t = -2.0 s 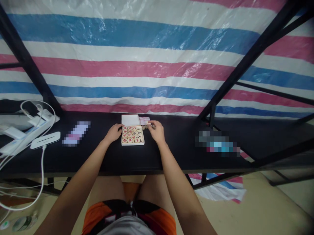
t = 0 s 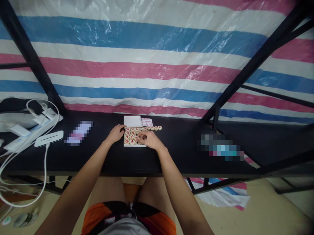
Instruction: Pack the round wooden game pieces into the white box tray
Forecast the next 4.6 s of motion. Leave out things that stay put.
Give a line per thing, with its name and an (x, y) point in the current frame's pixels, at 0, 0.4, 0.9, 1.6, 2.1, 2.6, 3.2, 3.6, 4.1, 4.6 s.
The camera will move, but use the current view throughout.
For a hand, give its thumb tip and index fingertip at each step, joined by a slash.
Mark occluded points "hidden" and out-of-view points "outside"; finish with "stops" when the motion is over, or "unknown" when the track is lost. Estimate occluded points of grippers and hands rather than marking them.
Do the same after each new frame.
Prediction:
round wooden game piece: (138, 139) (138, 138) (141, 134) (150, 131) (149, 131) (149, 131) (149, 130) (148, 130) (148, 130) hidden
round wooden game piece: hidden hidden hidden hidden hidden (142, 132) (144, 130) (154, 131) (153, 131) hidden
right hand: (137, 139)/(138, 138) (139, 142)/(136, 136) (140, 137)/(139, 132) (150, 131)/(150, 129) (150, 134)/(149, 132) (142, 133)/(141, 132) (144, 131)/(143, 128) (155, 132)/(155, 130) (154, 131)/(153, 130) (140, 135)/(139, 134)

